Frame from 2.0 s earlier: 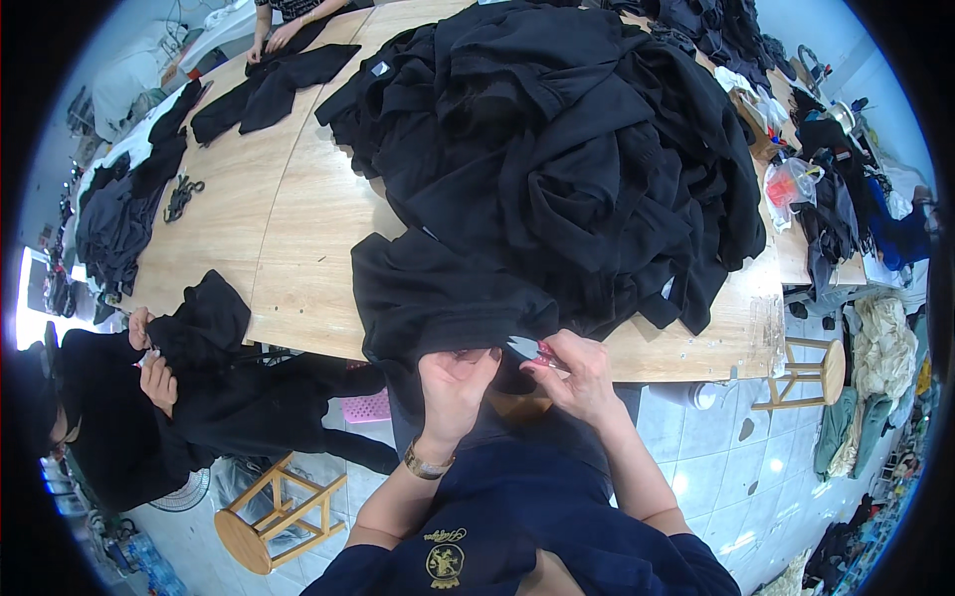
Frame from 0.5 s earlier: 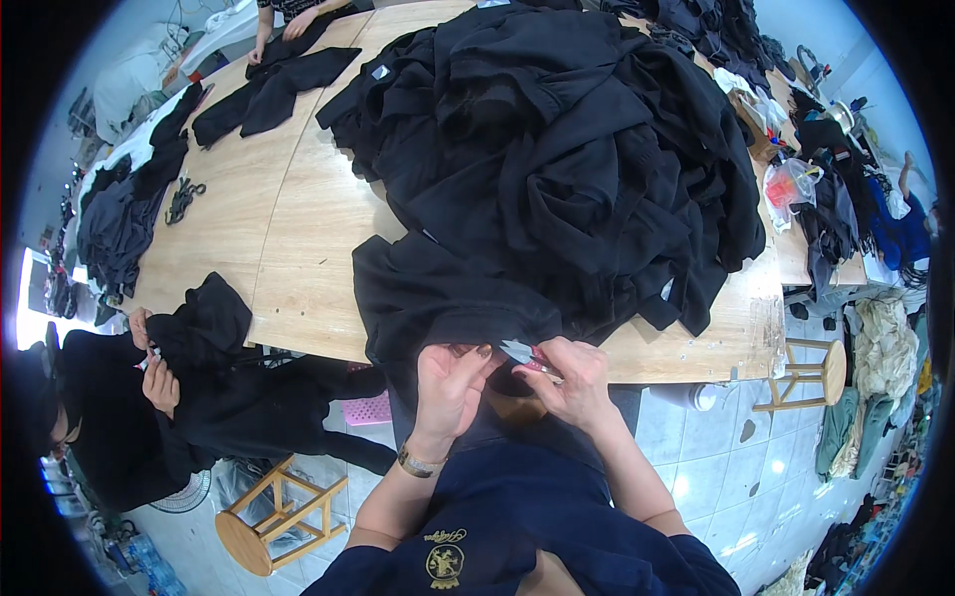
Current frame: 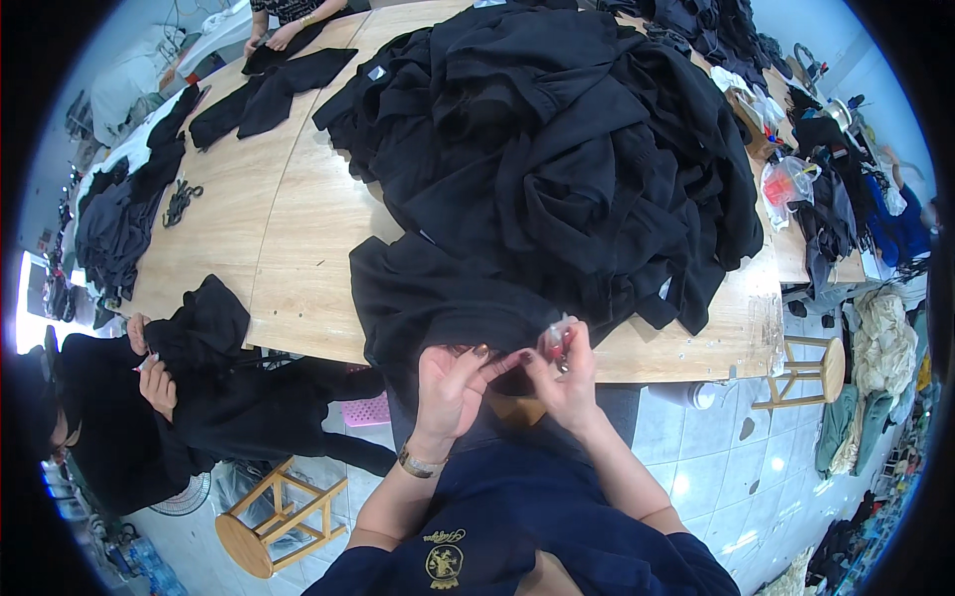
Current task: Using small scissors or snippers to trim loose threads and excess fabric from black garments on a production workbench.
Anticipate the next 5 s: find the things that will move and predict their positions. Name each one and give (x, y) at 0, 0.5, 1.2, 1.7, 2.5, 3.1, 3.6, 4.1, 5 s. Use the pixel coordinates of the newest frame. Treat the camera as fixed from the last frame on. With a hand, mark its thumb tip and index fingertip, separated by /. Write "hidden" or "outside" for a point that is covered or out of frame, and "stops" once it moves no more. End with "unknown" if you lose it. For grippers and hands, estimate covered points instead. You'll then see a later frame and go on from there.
red-handled thread snips: (558, 341) (579, 330) (523, 342) (574, 290) (582, 301) (589, 304) (560, 360) (526, 350) (519, 416)
left hand: (482, 350)/(490, 332) (491, 352)/(493, 323) (477, 350)/(485, 336) (419, 323)/(447, 322) (448, 326)/(479, 316) (446, 333)/(473, 316) (454, 341)/(473, 333) (475, 340)/(483, 325) (500, 353)/(479, 312)
right hand: (523, 352)/(546, 341) (542, 332)/(555, 330) (509, 343)/(528, 332) (532, 331)/(562, 318) (530, 314)/(553, 299) (534, 316)/(558, 309) (514, 371)/(546, 365) (504, 359)/(522, 347) (497, 416)/(518, 404)

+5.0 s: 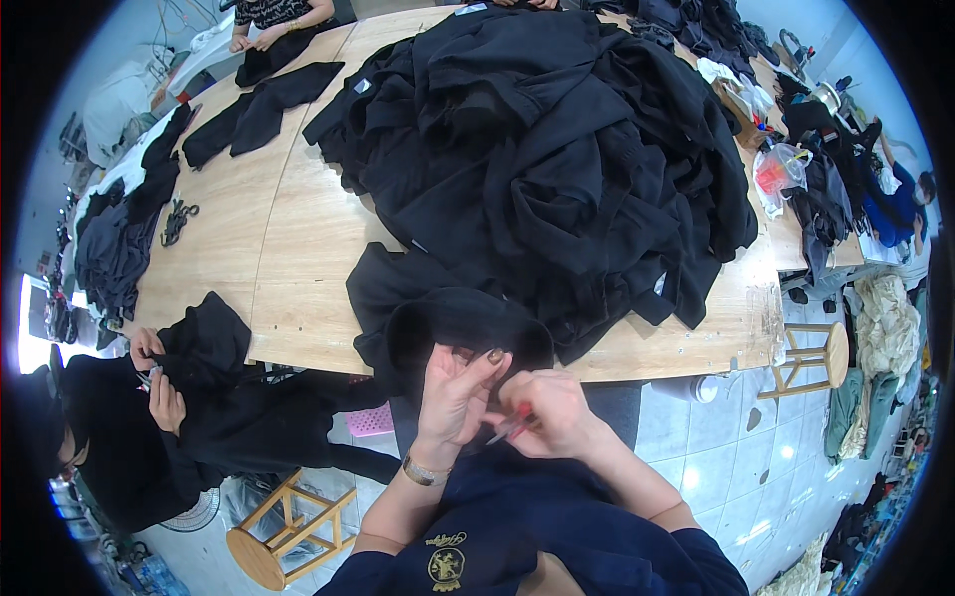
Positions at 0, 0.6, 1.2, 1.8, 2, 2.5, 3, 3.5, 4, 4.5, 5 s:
red-handled thread snips: (516, 419) (535, 342) (528, 340) (529, 354) (526, 359) (519, 354) (543, 335) (528, 360) (521, 357) (545, 335) (533, 358)
left hand: (495, 358)/(473, 318) (481, 355)/(468, 314) (481, 358)/(468, 319) (492, 369)/(468, 319) (492, 372)/(470, 321) (494, 373)/(472, 322) (497, 373)/(470, 318) (483, 373)/(466, 314) (502, 381)/(475, 317) (467, 369)/(462, 313) (471, 370)/(460, 312)
right hand: (495, 420)/(515, 407) (523, 361)/(555, 352) (518, 355)/(548, 350) (521, 367)/(550, 360) (515, 376)/(547, 364) (511, 369)/(540, 361) (518, 356)/(546, 353) (519, 375)/(549, 365) (515, 370)/(544, 364) (525, 353)/(550, 345) (518, 373)/(549, 364)

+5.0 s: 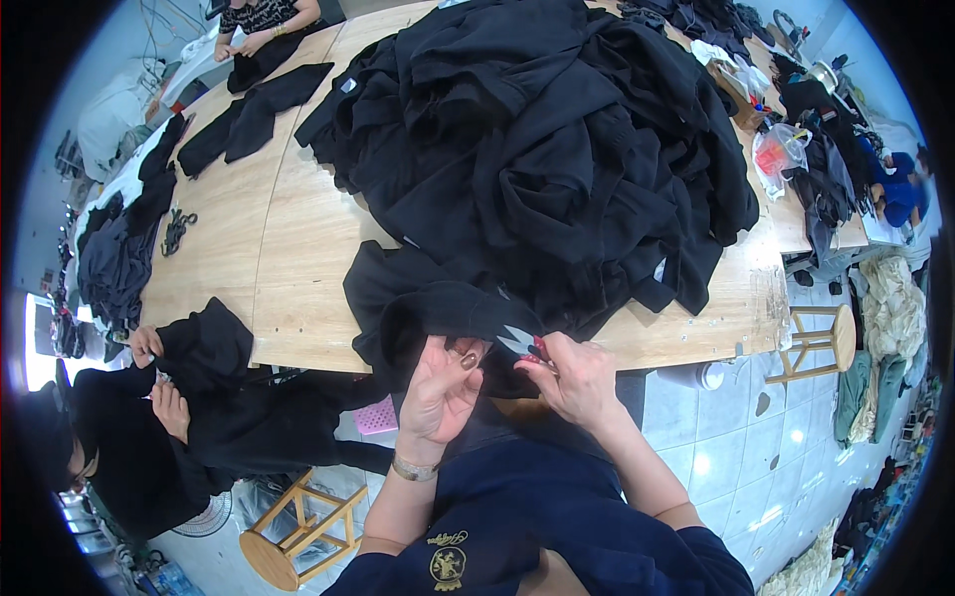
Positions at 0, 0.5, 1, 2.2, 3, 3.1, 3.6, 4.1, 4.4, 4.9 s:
red-handled thread snips: (531, 350) (524, 353) (515, 345) (510, 365) (491, 355) (514, 328) (528, 313) (512, 412) (524, 419) (522, 345)
left hand: (467, 365)/(455, 307) (458, 367)/(453, 308) (461, 368)/(463, 313) (458, 369)/(443, 321) (453, 375)/(434, 321) (451, 373)/(434, 319) (449, 345)/(460, 333) (461, 338)/(467, 329) (479, 351)/(460, 316) (470, 358)/(452, 314)
right hand: (516, 366)/(548, 356) (508, 370)/(539, 359) (489, 357)/(491, 352) (493, 380)/(519, 372) (475, 367)/(497, 365) (499, 343)/(516, 351) (492, 324)/(505, 316) (498, 397)/(510, 400) (496, 413)/(507, 402) (510, 361)/(544, 352)

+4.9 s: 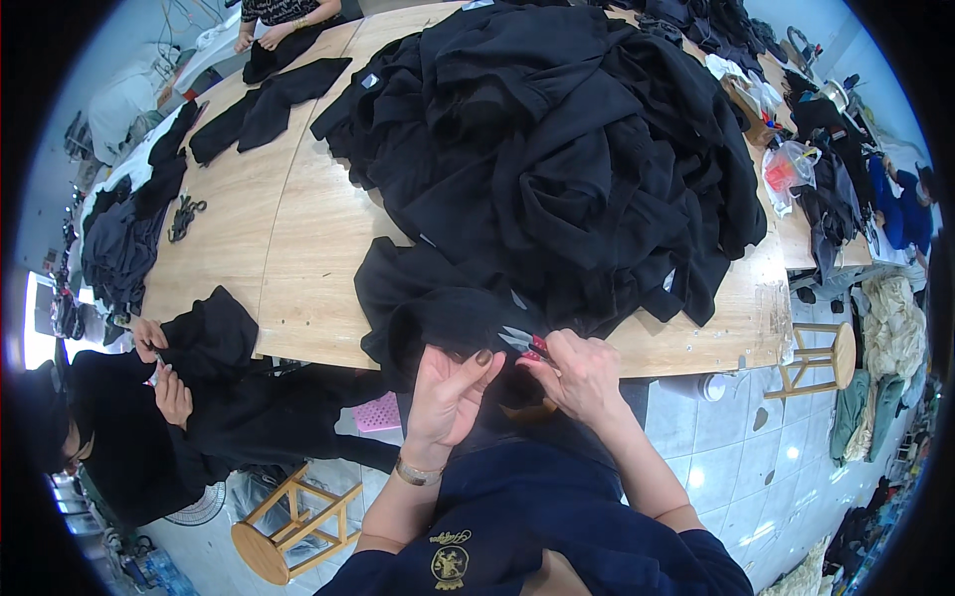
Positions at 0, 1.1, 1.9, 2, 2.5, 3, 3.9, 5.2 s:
red-handled thread snips: (533, 347) (526, 342) (522, 351) (534, 337) (564, 309) (546, 318) (551, 317) (563, 327)
left hand: (482, 357)/(465, 313) (500, 382)/(477, 323) (478, 354)/(475, 324) (477, 350)/(472, 320) (479, 349)/(483, 324) (477, 345)/(487, 330) (488, 347)/(489, 326) (478, 339)/(491, 321)
right hand: (520, 363)/(554, 356) (519, 357)/(550, 354) (514, 365)/(544, 359) (519, 359)/(548, 356) (541, 308)/(541, 309) (518, 321)/(525, 318) (521, 336)/(520, 334) (531, 341)/(532, 339)

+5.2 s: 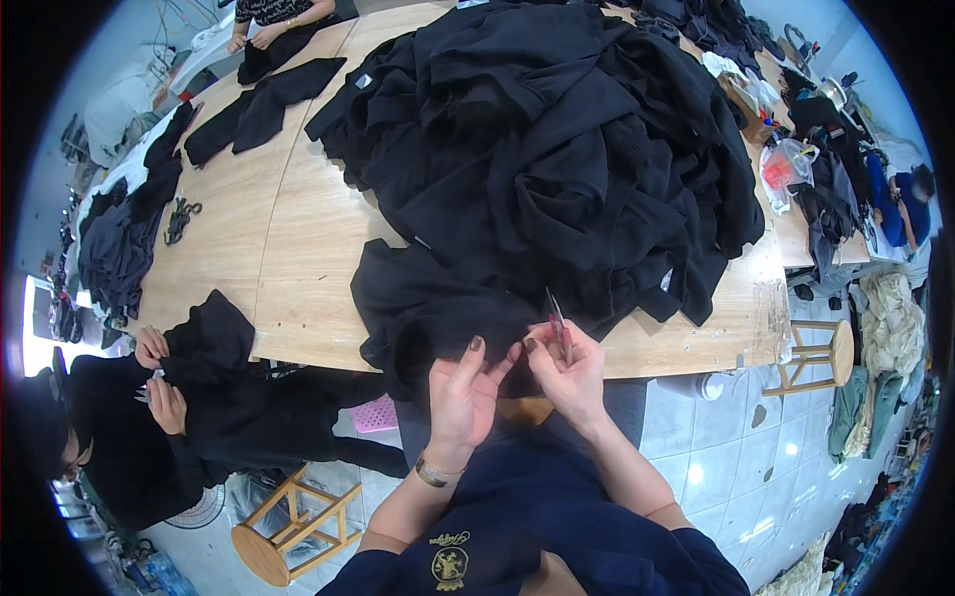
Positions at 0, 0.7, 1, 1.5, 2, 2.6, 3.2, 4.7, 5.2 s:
red-handled thread snips: (560, 329) (543, 346) (533, 347) (533, 346) (529, 348) (530, 345) (528, 350) (520, 347) (519, 344)
left hand: (474, 342)/(487, 324) (462, 340)/(478, 325) (463, 340)/(479, 325) (465, 341)/(471, 322) (471, 347)/(474, 327) (469, 347)/(475, 327) (456, 343)/(474, 330) (489, 359)/(481, 336) (491, 358)/(483, 341)
right hand: (527, 343)/(528, 341) (522, 363)/(553, 356) (517, 357)/(549, 355) (517, 359)/(551, 355) (515, 363)/(549, 355) (515, 359)/(549, 351) (515, 367)/(545, 355) (510, 367)/(540, 355) (514, 348)/(516, 326)

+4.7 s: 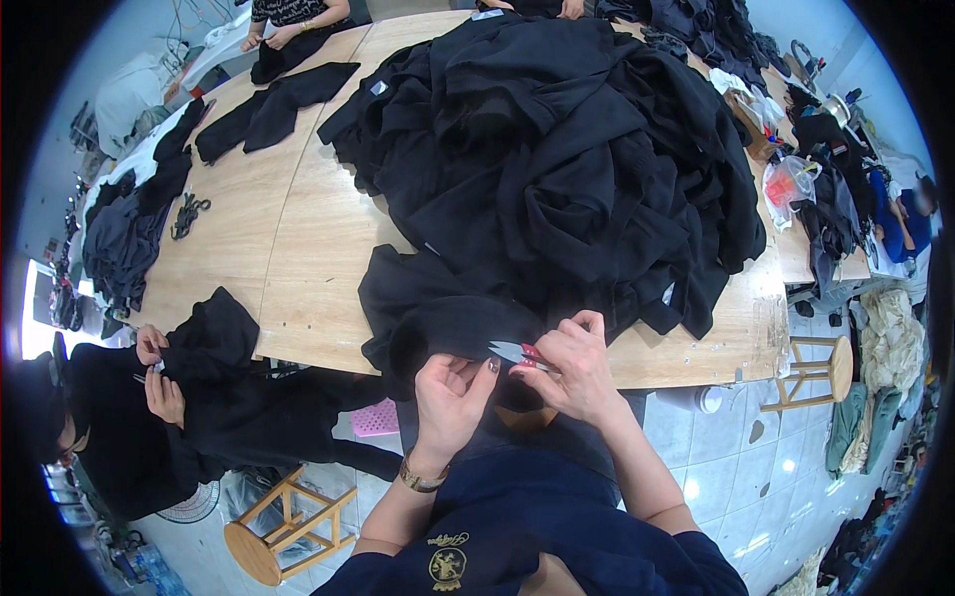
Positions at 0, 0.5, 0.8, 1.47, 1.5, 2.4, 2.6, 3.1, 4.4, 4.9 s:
red-handled thread snips: (524, 355) (523, 351) (552, 347) (556, 337) (552, 339) (530, 358) (527, 358) (559, 330) (593, 326) (569, 337)
left hand: (494, 365)/(487, 343) (495, 364)/(488, 348) (495, 367)/(486, 355) (479, 357)/(476, 336) (477, 356)/(474, 334) (467, 351)/(470, 328) (467, 351)/(470, 328) (452, 338)/(448, 317) (483, 354)/(485, 336) (411, 344)/(414, 346)
right hand: (513, 374)/(543, 363) (518, 355)/(521, 334) (525, 357)/(525, 355) (540, 352)/(547, 351) (540, 353)/(551, 352) (515, 374)/(547, 369) (510, 377)/(543, 370) (524, 348)/(552, 340) (548, 348)/(576, 347) (533, 350)/(555, 351)

